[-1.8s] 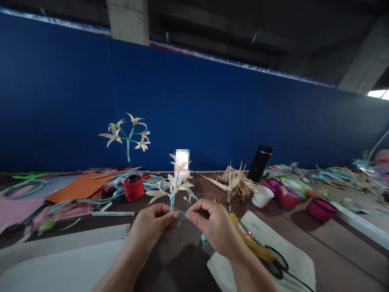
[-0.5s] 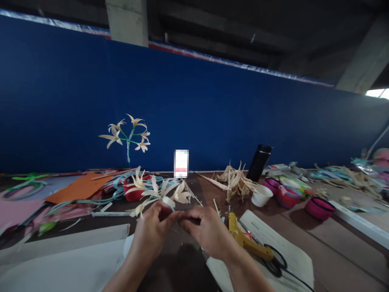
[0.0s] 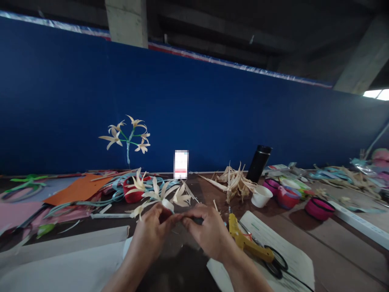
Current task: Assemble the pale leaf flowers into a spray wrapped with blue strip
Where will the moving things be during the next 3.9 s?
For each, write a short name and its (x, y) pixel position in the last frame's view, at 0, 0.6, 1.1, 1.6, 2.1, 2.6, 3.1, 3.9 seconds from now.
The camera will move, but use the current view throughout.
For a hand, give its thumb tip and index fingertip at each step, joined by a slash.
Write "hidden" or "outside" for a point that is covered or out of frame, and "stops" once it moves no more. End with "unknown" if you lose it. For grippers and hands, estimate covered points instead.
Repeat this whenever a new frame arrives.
pale leaf flower spray: (159, 196) (160, 201) (166, 198) (166, 193) (166, 189) (165, 186) (163, 180) (165, 184)
light blue wrapping strip: (185, 217) (189, 223) (194, 218) (193, 216) (184, 211) (183, 211) stops
left hand: (177, 213)/(170, 221) (177, 215)/(177, 218) (183, 216)/(179, 212) (178, 213)/(178, 210) (176, 212)/(177, 206) (174, 210)/(174, 204) (172, 209)/(172, 202) (171, 208)/(172, 205)
right hand: (186, 219)/(179, 220) (183, 228)/(184, 232) (183, 221)/(184, 227) (184, 218)/(185, 227) (188, 211)/(185, 221) (187, 213)/(181, 216) (184, 215)/(181, 226) (184, 214)/(181, 223)

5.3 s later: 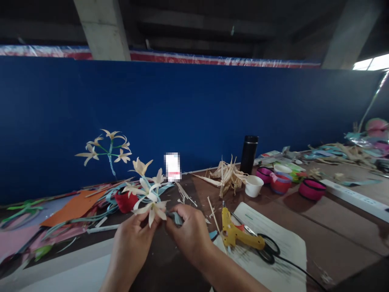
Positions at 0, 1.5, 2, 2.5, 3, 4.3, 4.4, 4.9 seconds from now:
pale leaf flower spray: (149, 191) (140, 195) (139, 197) (136, 198) (139, 197) (146, 193) stops
left hand: (162, 212)/(162, 209) (149, 215)/(149, 209) (161, 210)/(153, 212) (164, 207)/(158, 212) (165, 208)/(158, 216) (165, 208)/(160, 212) (165, 207)/(158, 211) (169, 207)/(160, 215)
right hand: (168, 218)/(167, 220) (171, 215)/(164, 209) (170, 215)/(164, 211) (170, 220)/(166, 217) stops

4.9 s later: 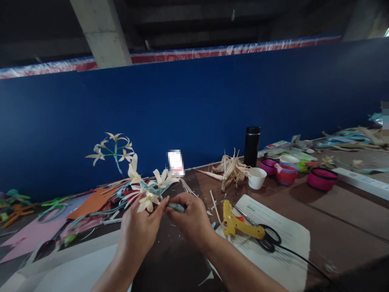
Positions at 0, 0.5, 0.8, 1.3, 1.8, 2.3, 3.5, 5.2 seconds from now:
pale leaf flower spray: (146, 187) (150, 187) (165, 181) (163, 180) (164, 184) (168, 186) (160, 187) hidden
left hand: (166, 199)/(159, 206) (164, 200)/(159, 202) (167, 204)/(167, 200) (166, 198)/(167, 200) (165, 201)/(167, 202) (164, 203)/(165, 204) (162, 205)/(163, 207) unknown
right hand: (169, 210)/(167, 206) (169, 209)/(166, 209) (168, 208)/(167, 210) (172, 199)/(168, 203) (173, 201)/(171, 205) (170, 204)/(168, 206) (171, 206)/(168, 206) (168, 203)/(168, 205)

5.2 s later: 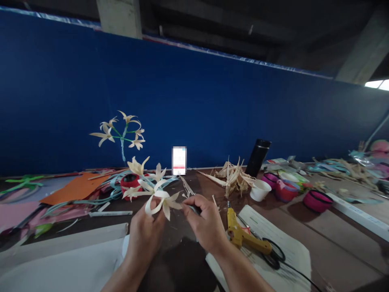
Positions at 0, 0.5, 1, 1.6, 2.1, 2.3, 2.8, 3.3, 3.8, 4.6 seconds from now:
pale leaf flower spray: hidden (153, 189) (157, 195) (168, 195) (179, 202) (179, 200) (165, 192) (161, 188) (158, 185) (160, 184)
light blue wrapping strip: (190, 208) (186, 207) (192, 212) (194, 236) (194, 240) (194, 241) (197, 239) (189, 213) (189, 212) (184, 208)
right hand: (183, 205)/(182, 208) (184, 205)/(181, 209) (182, 211)/(178, 209) (179, 212)/(178, 214) (187, 222)/(184, 218) (187, 221)/(183, 214) (180, 217)/(177, 215) (178, 216)/(177, 213) (179, 212)/(176, 209) (186, 207)/(184, 207)

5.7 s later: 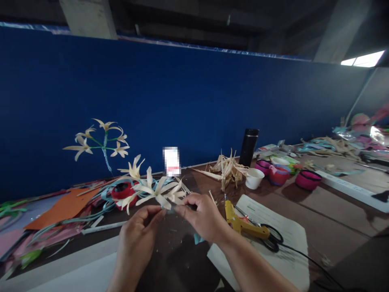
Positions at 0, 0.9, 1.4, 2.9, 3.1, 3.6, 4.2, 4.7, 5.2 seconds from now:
pale leaf flower spray: (153, 188) (163, 184) (150, 188) (182, 181) (181, 181) (183, 180) (182, 183) (183, 183) (189, 184)
light blue wrapping strip: (174, 208) (173, 211) (176, 211) (209, 244) (211, 245) (211, 238) (213, 241) (208, 239) (204, 241)
left hand: (165, 209)/(162, 213) (166, 209)/(164, 207) (164, 211)/(163, 208) (172, 213)/(177, 207) (173, 214)/(178, 203) (182, 216)/(183, 216) (182, 218)/(182, 219) (182, 222)/(184, 218) (178, 220)/(182, 220)

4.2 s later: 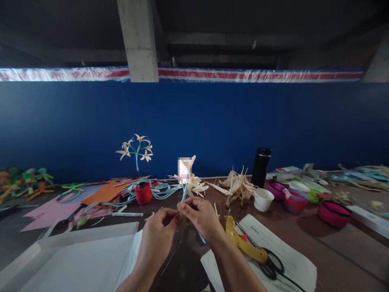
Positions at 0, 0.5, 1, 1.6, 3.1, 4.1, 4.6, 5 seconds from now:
pale leaf flower spray: (185, 187) (187, 187) (191, 189) (195, 185) (186, 188) (186, 182) (184, 185) (182, 183)
light blue wrapping strip: (202, 237) (198, 235) (195, 236) hidden hidden (184, 215) (185, 218) (182, 218)

